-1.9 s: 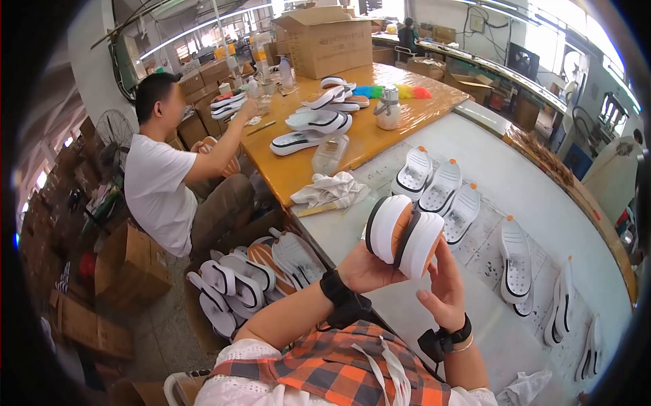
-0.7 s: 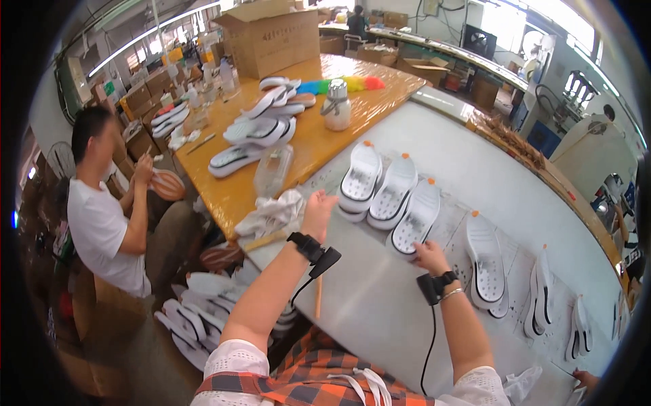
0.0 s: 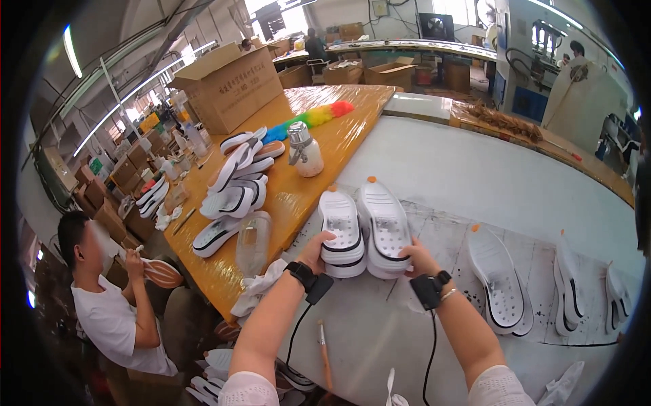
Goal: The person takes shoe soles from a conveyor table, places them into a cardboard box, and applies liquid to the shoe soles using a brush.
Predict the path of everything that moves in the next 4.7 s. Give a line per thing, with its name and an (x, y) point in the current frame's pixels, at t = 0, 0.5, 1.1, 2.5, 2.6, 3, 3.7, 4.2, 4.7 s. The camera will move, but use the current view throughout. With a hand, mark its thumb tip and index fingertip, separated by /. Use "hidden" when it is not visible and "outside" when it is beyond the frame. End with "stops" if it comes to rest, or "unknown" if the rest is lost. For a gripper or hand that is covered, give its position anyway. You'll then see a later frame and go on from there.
stack of white shoe soles: (362, 231) (419, 304) (440, 357) (393, 380) (394, 380) (400, 349) (404, 345) (416, 359) (374, 378)
left hand: (333, 235)/(344, 235) (380, 333)/(350, 283) (412, 400)/(400, 333) (347, 399)/(362, 382) (348, 400)/(363, 381) (340, 311)/(378, 309) (351, 344)/(380, 321) (375, 365)/(383, 343) (363, 368)/(376, 360)
right hand: (401, 254)/(403, 237) (466, 322)/(448, 311) (471, 367)/(457, 360) outside/(440, 380) outside/(440, 381) (537, 325)/(487, 331) (493, 295)/(454, 297) outside/(463, 348) outside/(438, 369)

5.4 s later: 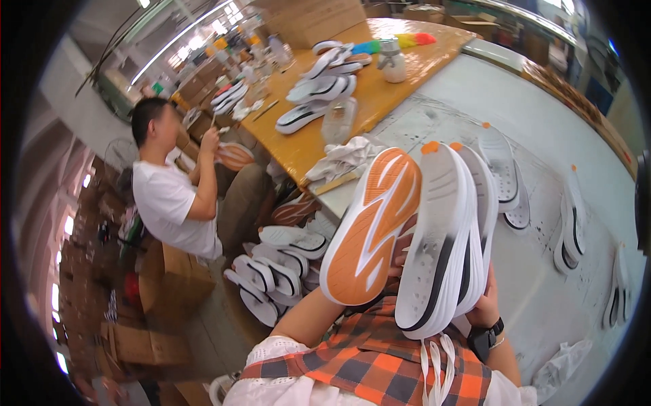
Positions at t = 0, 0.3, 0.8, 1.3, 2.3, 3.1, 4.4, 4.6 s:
stack of white shoe soles: (417, 239) (411, 246) (299, 258) (300, 233) (295, 231) stops
stack of white shoe soles: (505, 175) (505, 175) (505, 175) (505, 175) (485, 174) (474, 230) (483, 204) (472, 228)
white shoe sole with black stripe: (574, 213) (574, 213) (574, 213) (574, 213) (574, 213) (552, 194) (529, 214) (520, 231)
left hand: (394, 258)/(411, 256) (374, 274)/(384, 238) (279, 260)/(284, 248) (267, 259)/(277, 255) (473, 183)/(472, 178) (461, 243)/(454, 218) (427, 227)/(454, 213) (425, 243)/(442, 238)
right hand: (465, 293)/(475, 252) (455, 295)/(463, 243) (323, 258)/(322, 234) (327, 274)/(329, 256) (505, 209)/(501, 208) (560, 227)/(548, 223) (517, 269)/(523, 227) (499, 302)/(520, 249)

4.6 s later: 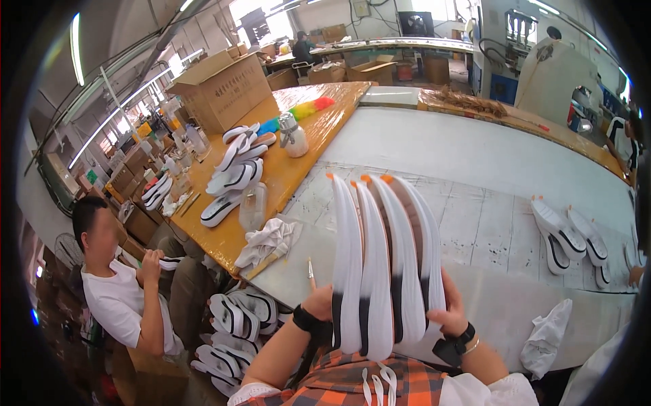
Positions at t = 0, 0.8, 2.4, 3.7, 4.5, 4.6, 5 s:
stack of white shoe soles: (384, 266) (378, 253) (389, 244) (382, 283) (373, 293) (366, 294) (367, 293)
white shoe sole with black stripe: (423, 254) (423, 252) (431, 223) (421, 268) (417, 262) (423, 250) (434, 228)
white shoe sole with black stripe: hidden hidden hidden hidden (374, 286) (371, 284) (352, 292)
left hand: (346, 293)/(360, 283) (340, 232)/(355, 230) (345, 217)/(323, 187) (347, 278)/(367, 280) (338, 306)/(361, 299) (341, 306)/(364, 298) (366, 298)/(382, 296)
right hand: (427, 316)/(434, 266) (459, 232)/(425, 241) (484, 214)/(432, 222) (427, 293)/(416, 275) (425, 310)/(419, 270) (434, 304)/(436, 265) (470, 242)/(436, 242)

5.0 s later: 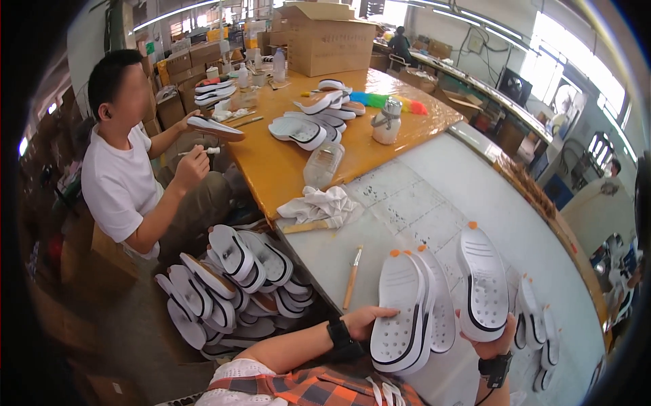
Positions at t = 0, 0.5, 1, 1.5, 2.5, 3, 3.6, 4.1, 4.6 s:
stack of white shoe soles: (405, 310) (398, 326) (406, 300) (450, 319) (381, 290) (375, 289) (308, 292) (202, 291) (186, 292)
white shoe sole with black stripe: (482, 282) (342, 217) (271, 161) stops
left hand: (396, 313)/(406, 317) (392, 318)/(403, 313) (400, 308)/(403, 292) (421, 353)/(435, 304) (367, 289)/(391, 288) (359, 290)/(391, 294) (322, 295)/(350, 295) (196, 304)/(198, 294) (266, 311)/(266, 310)
right hand: (509, 309)/(482, 295) (368, 243)/(355, 231) (442, 283)/(439, 271) (443, 329)/(432, 318) (377, 363)/(416, 305) (381, 366)/(415, 308) (383, 355)/(389, 323) (384, 347)/(380, 330) (401, 343)/(397, 332)

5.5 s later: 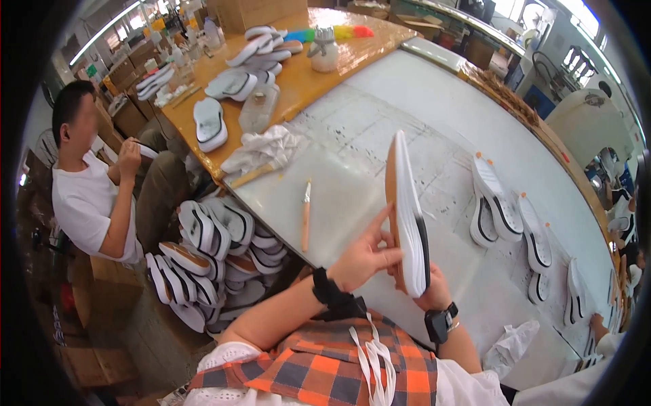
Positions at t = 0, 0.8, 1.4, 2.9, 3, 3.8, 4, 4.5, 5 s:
white shoe sole with black stripe: (408, 215) (412, 212) (372, 212) (177, 227) (177, 227) hidden hidden hidden hidden
stack of white shoe soles: (494, 201) (494, 201) (494, 201) (465, 186) (462, 185) (447, 196) (440, 200) (419, 214) (423, 231)
left hand: (399, 257)/(391, 210) (402, 263)/(397, 212) (363, 239)/(384, 233) (384, 239)/(397, 233) (386, 238)/(399, 232) unknown
right hand: (416, 265)/(403, 255) (419, 263)/(397, 257) (388, 291)/(398, 241) (492, 207)/(485, 210) (487, 207)/(481, 209) (521, 246)/(526, 245) (530, 261)/(530, 261) (529, 269)/(527, 271) (500, 255)/(486, 235)

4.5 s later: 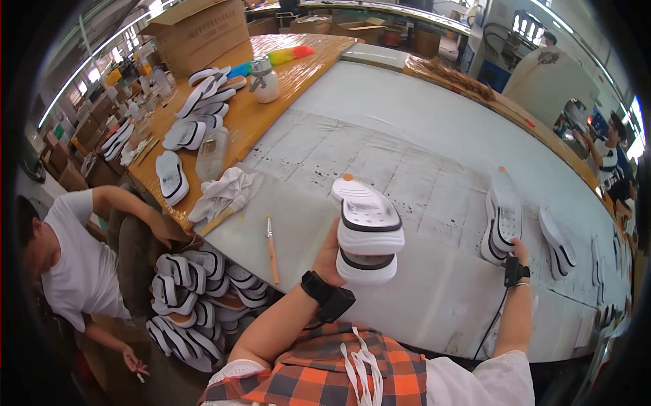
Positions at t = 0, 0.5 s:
stack of white shoe soles: (366, 228) (373, 246)
left hand: (337, 216)/(368, 213) (365, 247)/(366, 230)
right hand: (510, 240)/(510, 242) (466, 244)/(446, 227)

